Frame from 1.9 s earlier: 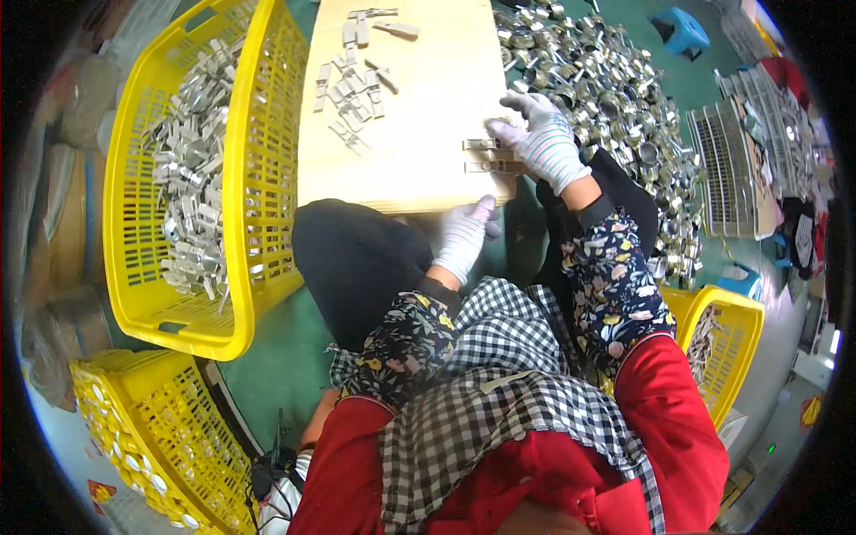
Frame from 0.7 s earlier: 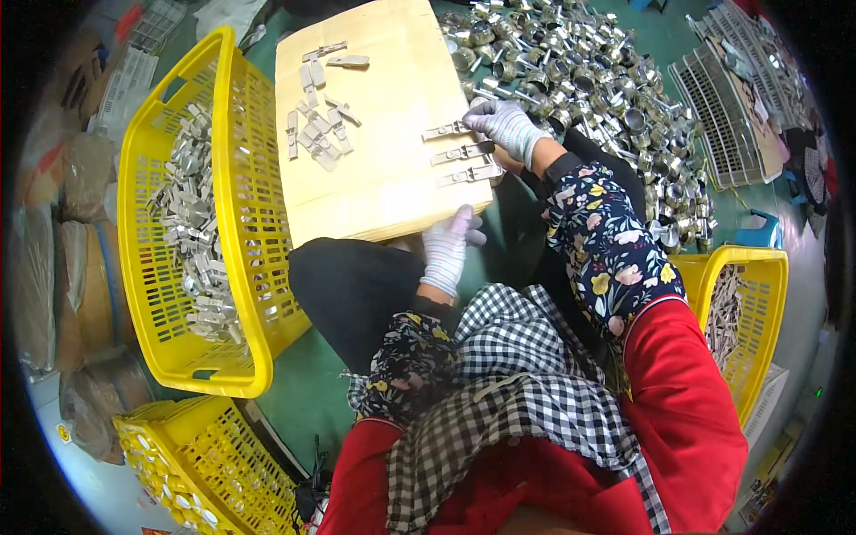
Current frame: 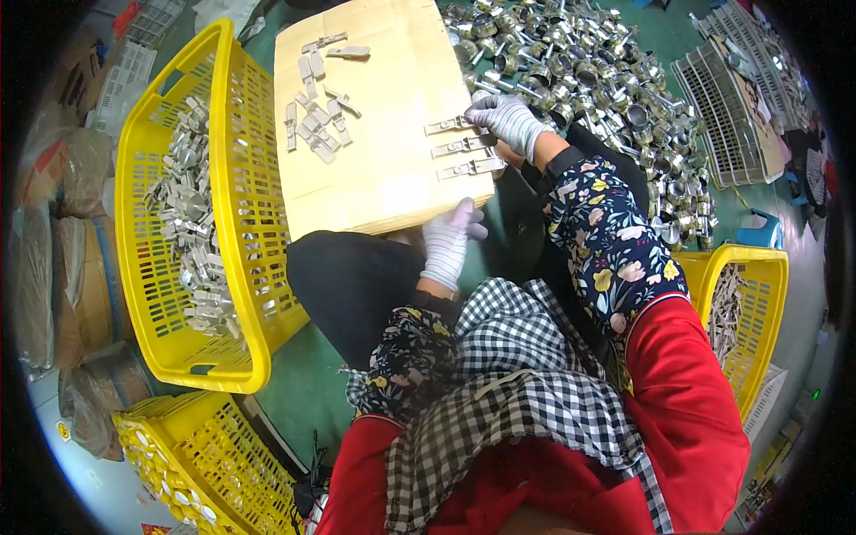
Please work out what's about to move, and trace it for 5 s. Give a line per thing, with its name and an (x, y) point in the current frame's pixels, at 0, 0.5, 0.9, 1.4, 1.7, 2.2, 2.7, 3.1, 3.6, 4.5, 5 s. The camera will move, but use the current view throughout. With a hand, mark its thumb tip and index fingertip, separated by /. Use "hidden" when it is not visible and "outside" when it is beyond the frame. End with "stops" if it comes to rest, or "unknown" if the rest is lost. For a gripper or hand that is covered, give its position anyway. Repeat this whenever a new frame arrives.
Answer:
flat metal clip: (338, 122) (338, 122) (338, 122) (356, 174) (367, 204) (409, 110) (447, 104) stops
left hand: (467, 199)/(475, 213) (469, 199)/(477, 211) (484, 207)/(487, 212) (476, 191)/(491, 187) (458, 184)/(467, 181) (466, 203)/(473, 212) (470, 206)/(472, 214) (468, 206)/(474, 219) (463, 206)/(469, 216) (454, 198)/(461, 216) (460, 197)/(469, 215)
right hand: (466, 115)/(467, 114) (470, 119)/(475, 113) (387, 111)/(401, 92) (407, 160)/(416, 151) (401, 198)/(397, 185) (432, 106)/(431, 96) (460, 98)/(462, 97) (460, 101)/(459, 98) (453, 108)/(466, 96) (457, 113)/(479, 116) (468, 113)/(485, 112)

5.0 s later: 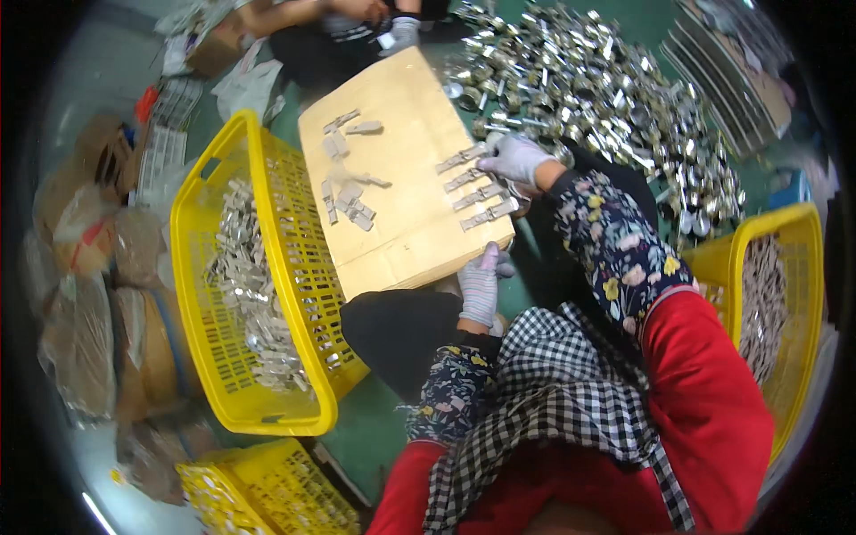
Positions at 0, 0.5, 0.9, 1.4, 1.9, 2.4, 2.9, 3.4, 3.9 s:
flat metal clip: (368, 179) (368, 179) (391, 165) (424, 145) (459, 139) (458, 143) (458, 143) (461, 142) hidden
left hand: (492, 241)/(505, 254) (511, 254)/(508, 256) (529, 241)/(532, 239) (518, 242)/(523, 246) (506, 254)/(511, 258) (505, 253)/(508, 257) (506, 255)/(510, 261) (505, 253)/(512, 259) (524, 251)/(533, 261)
right hand: (485, 160)/(501, 153) (399, 169)/(405, 161) (424, 203)/(437, 190) (445, 147)/(442, 134) (473, 128)/(478, 128) (473, 130)/(476, 129) (471, 132)/(474, 129) (475, 131)/(484, 119) (435, 111)/(440, 98)

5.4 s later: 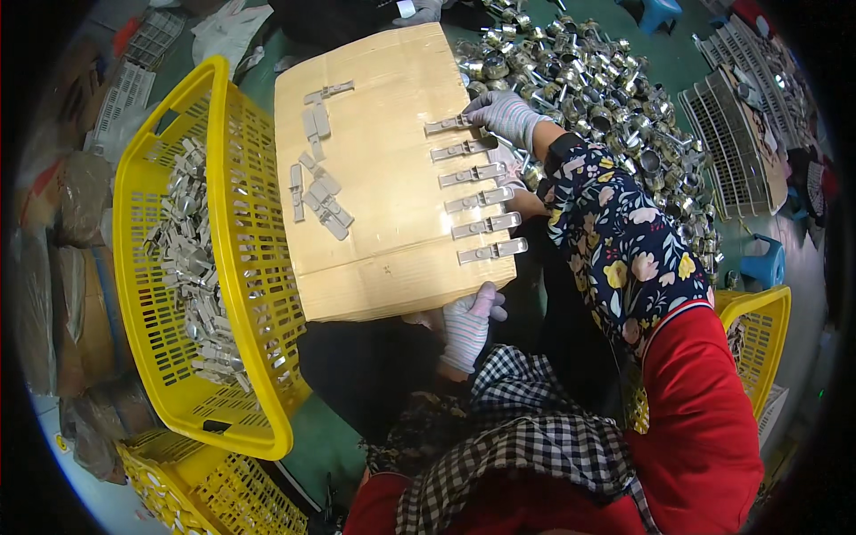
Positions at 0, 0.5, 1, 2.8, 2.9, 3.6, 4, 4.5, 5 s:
flat metal clip: (452, 123) (452, 124) (456, 125) (446, 148) stops
round metal holder with stem: hidden hidden hidden (627, 174) (608, 176) (486, 218) (484, 224) stops
left hand: (487, 288)/(490, 290) (487, 287)/(491, 290) (479, 284)/(479, 286) (475, 261)/(482, 269) (478, 260)/(485, 266) (515, 261)/(516, 261) (513, 263)/(519, 276) (501, 240)/(513, 257) (473, 255)/(436, 200)
right hand: (466, 120)/(467, 117) (466, 121)/(468, 119) (464, 116)/(485, 101) (631, 215)/(629, 148) (616, 219)/(615, 150) (499, 236)/(479, 197) (499, 236)/(479, 202) (501, 234)/(472, 203) (492, 242)/(471, 205)

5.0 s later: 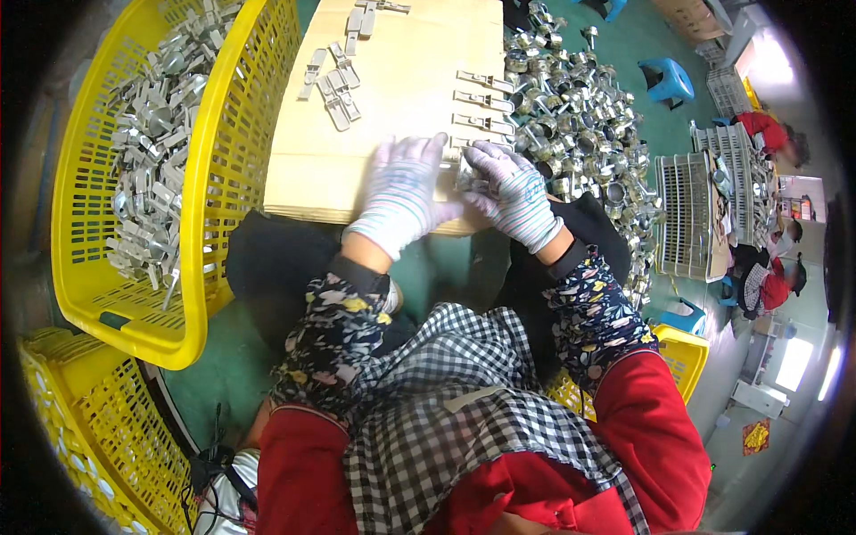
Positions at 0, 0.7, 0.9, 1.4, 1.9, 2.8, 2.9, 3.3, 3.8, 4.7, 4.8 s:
round metal holder with stem: (469, 174) (473, 169) (479, 164) (479, 144) (485, 124) (480, 125) (480, 122) (482, 107) (488, 115) hidden hidden
left hand: (451, 201)/(439, 137) (472, 192)/(450, 168) (474, 174)/(458, 160) (475, 150)/(455, 140) (475, 125)/(456, 130) (474, 88)/(459, 123) (466, 69)/(448, 125) (447, 39)/(427, 78) (488, 98)/(472, 109) (474, 40)/(456, 61) (472, 41)/(455, 57)
right hand: (473, 196)/(472, 152) (479, 175)/(483, 155) (472, 193)/(488, 134) (473, 174)/(483, 126) (478, 142)/(488, 119) (485, 138)/(492, 91) (486, 136)/(493, 91) (488, 143)/(493, 85) (488, 146)/(496, 106) (477, 72)/(490, 63) (478, 69)/(485, 49)

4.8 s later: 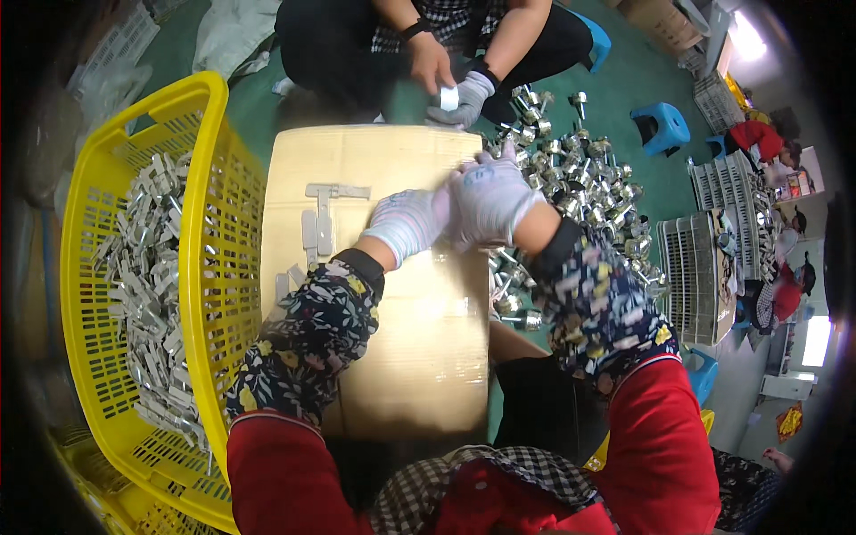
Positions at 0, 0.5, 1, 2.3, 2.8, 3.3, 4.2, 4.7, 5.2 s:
round metal holder with stem: hidden hidden hidden hidden hidden hidden (451, 196) (454, 255) (456, 331)
left hand: (452, 191)/(436, 200) (433, 212)/(422, 228) (431, 353)/(422, 340) (439, 270)/(427, 261) (447, 231)/(436, 235) (462, 201)/(441, 205) (450, 156)/(436, 167) (446, 150)/(424, 181) (433, 348)/(431, 318)
right hand: (462, 228)/(468, 191) (458, 280)/(455, 234) (452, 395)/(461, 360) (455, 315)/(461, 270) (466, 268)/(481, 250) (470, 249)/(479, 216) (473, 205)/(471, 165) (464, 220)/(466, 186) (541, 284)/(487, 272)

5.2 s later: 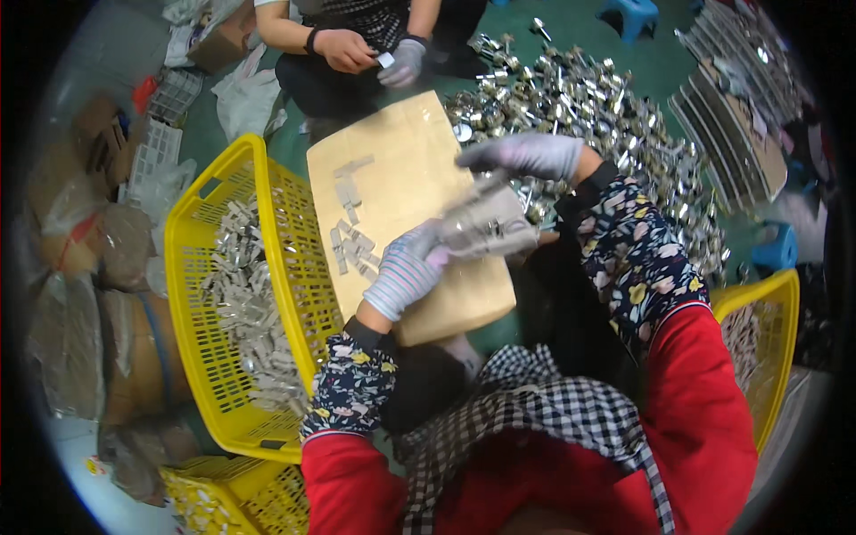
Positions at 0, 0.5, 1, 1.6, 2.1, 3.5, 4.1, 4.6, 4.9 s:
round metal holder with stem: (461, 233) (431, 248) (409, 281) (451, 265) (493, 289) (500, 260) (506, 296) (488, 313) (468, 311)
left hand: (445, 250)/(440, 230) (434, 284)/(435, 279) (405, 309)/(421, 313) (459, 285)/(417, 263) (452, 347)/(453, 280) (449, 288)/(470, 243) (458, 323)/(502, 282) (457, 348)/(469, 301) (465, 333)/(448, 302)
right hand: (485, 163)/(464, 180) (499, 253)/(473, 242) (482, 278)/(482, 266) (443, 327)/(455, 237) (465, 323)/(464, 282) (497, 320)/(510, 227) (506, 362)/(507, 281) (489, 384)/(466, 300) (464, 356)/(444, 314)

